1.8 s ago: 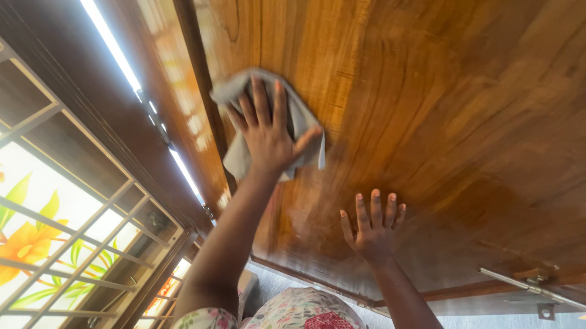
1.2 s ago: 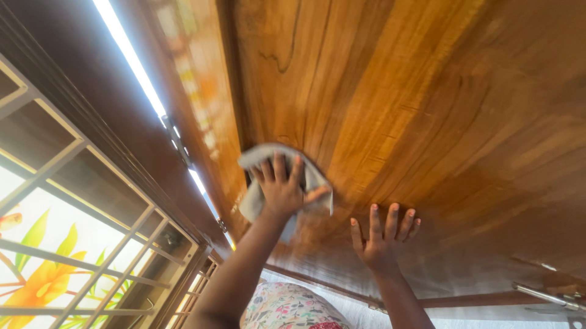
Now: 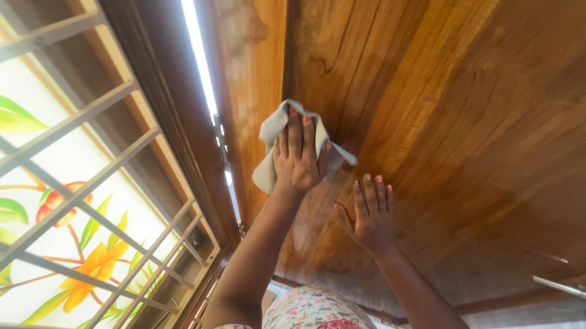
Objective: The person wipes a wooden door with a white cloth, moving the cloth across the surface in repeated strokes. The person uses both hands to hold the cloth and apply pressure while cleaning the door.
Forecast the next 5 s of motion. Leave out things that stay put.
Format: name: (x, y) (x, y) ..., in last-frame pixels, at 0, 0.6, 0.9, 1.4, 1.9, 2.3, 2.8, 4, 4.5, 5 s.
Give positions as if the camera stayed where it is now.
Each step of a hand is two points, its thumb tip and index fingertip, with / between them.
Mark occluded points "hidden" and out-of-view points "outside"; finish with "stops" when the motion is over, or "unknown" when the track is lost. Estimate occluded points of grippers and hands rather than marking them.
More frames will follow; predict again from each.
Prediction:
white cleaning cloth: (298, 149) (258, 153) (266, 202) (266, 221) (256, 133) (257, 128) (263, 219) (319, 150) (328, 173) (330, 166)
left hand: (328, 140)/(304, 113) (284, 136)/(246, 119) (283, 188)/(255, 178) (282, 216)/(254, 206) (287, 118)/(249, 94) (288, 111)/(245, 84) (281, 206)/(257, 194) (363, 141)/(330, 102) (376, 172)/(338, 136) (349, 176)/(331, 143)
right hand: (338, 204)/(358, 182) (332, 197)/(347, 176) (333, 196)/(350, 176) (334, 196)/(350, 179) (330, 195)/(345, 176) (334, 196)/(349, 179) (335, 193)/(350, 177) (354, 214)/(369, 196) (337, 224)/(361, 196) (316, 196)/(355, 162)

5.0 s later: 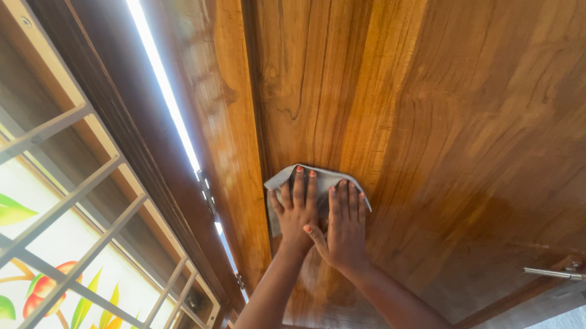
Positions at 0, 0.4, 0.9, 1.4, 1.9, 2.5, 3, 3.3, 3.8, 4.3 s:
white cleaning cloth: (313, 196) (323, 173) (316, 184) (397, 173) (540, 194) outside (548, 224) (489, 211) (374, 197) (303, 195)
left hand: (332, 202)/(310, 175) (275, 178)/(278, 157) (260, 189)/(256, 176) (326, 192)/(322, 176) (409, 203)/(402, 179) (409, 206)/(399, 183) (395, 203)/(394, 182) (371, 201)/(373, 182) (283, 186)/(283, 168) (258, 193)/(257, 177)
right hand: (305, 227)/(335, 188) (285, 165)/(319, 131) (270, 177)/(270, 147) (344, 168)/(382, 131) (488, 176)/(570, 147) outside (530, 203)/outside (455, 191)/(516, 175) (331, 187)/(367, 164) (265, 188)/(265, 164)

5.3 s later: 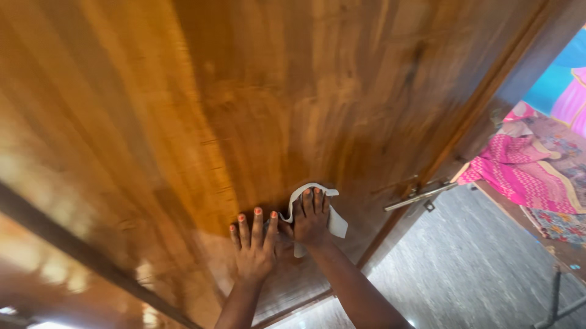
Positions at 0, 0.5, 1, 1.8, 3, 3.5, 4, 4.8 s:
white cleaning cloth: (314, 216) (382, 189) (395, 187) (376, 217) (339, 213) (319, 155) (287, 242) (251, 218)
left hand: (273, 233)/(273, 214) (310, 214)/(303, 199) (311, 216)/(304, 201) (311, 220)/(301, 207) (297, 226)/(290, 212) (232, 238)/(219, 225) (213, 240)/(200, 226) (244, 263)/(219, 244)
right hand: (277, 219)/(297, 195) (368, 181)/(408, 163) (410, 166)/(426, 168) (356, 222)/(381, 200) (308, 226)/(334, 197) (268, 166)/(318, 124) (255, 256)/(266, 239) (217, 233)/(228, 201)

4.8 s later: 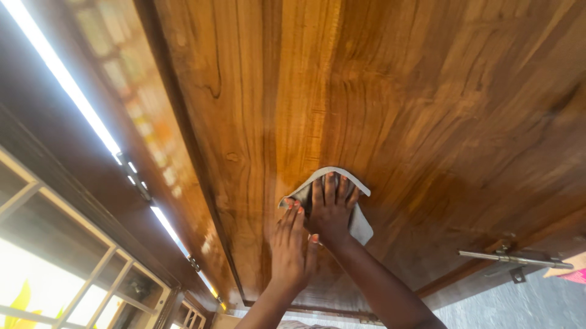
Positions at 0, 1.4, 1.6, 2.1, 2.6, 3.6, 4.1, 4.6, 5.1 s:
white cleaning cloth: (331, 203) (247, 133) (240, 159) (248, 236) (255, 248) (294, 216) (294, 248) (352, 207) (381, 193)
left hand: (314, 238)/(299, 211) (310, 111)/(217, 67) (291, 136)/(208, 102) (281, 225)/(238, 208) (288, 244)/(251, 223) (342, 219)/(306, 189) (330, 253)/(312, 232) (397, 205)/(365, 170) (367, 204)/(355, 172)
right hand: (298, 202)/(318, 179) (336, 213)/(354, 193) (329, 213)/(350, 192) (330, 210)/(354, 193) (338, 213)/(355, 192) (374, 226)/(389, 210) (372, 245)/(386, 229) (370, 245)/(400, 215) (367, 199)/(420, 171)

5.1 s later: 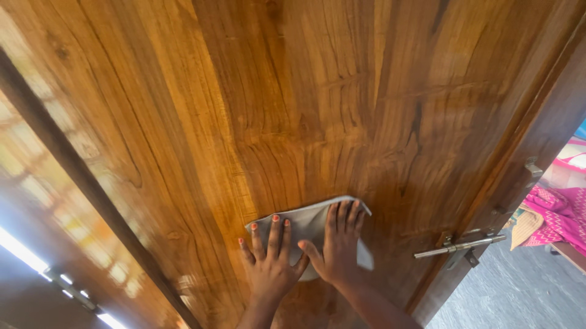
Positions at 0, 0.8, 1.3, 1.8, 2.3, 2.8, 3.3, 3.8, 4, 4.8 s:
white cleaning cloth: (313, 234) (305, 272) (359, 240) (271, 225) (325, 237) (423, 193) (438, 219) (425, 235) (425, 215) (428, 227)
left hand: (307, 247)/(285, 221) (237, 243)/(204, 220) (240, 243)/(205, 220) (237, 254)/(203, 222) (278, 243)/(251, 215) (319, 235)/(302, 212) (316, 235)/(299, 214) (317, 235)/(300, 214) (319, 235)/(302, 214) (323, 245)/(300, 215)
right hand: (301, 244)/(338, 204) (269, 283)/(272, 255) (336, 235)/(368, 208) (226, 227)/(242, 189) (292, 236)/(305, 204) (403, 180)/(443, 148) (438, 197)/(474, 182) (430, 209)/(464, 207) (420, 190)/(461, 178) (407, 216)/(449, 192)

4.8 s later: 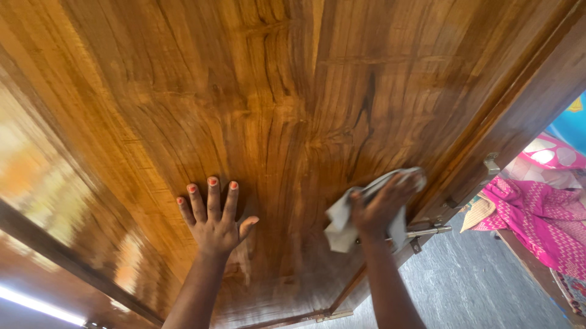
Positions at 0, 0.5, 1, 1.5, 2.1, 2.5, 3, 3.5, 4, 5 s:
white cleaning cloth: (374, 209) (369, 175) (284, 203) (206, 202) (86, 199) (68, 227) (141, 281) (22, 238) outside outside
left hand: (256, 218)/(234, 182) (257, 215)/(234, 180) (283, 238)/(251, 204) (265, 191)/(216, 164) (156, 161)/(43, 139) (120, 194)/(19, 187) (168, 262)/(133, 255) (70, 220)/outside outside outside
right hand: (355, 195)/(402, 175) (341, 153)/(403, 127) (247, 197)/(280, 167) (262, 221)/(269, 196) (230, 226)/(242, 201) (208, 227)/(223, 204) (210, 221)/(225, 199) (174, 235)/(184, 209) (156, 234)/(162, 209) (154, 239)/(158, 214)

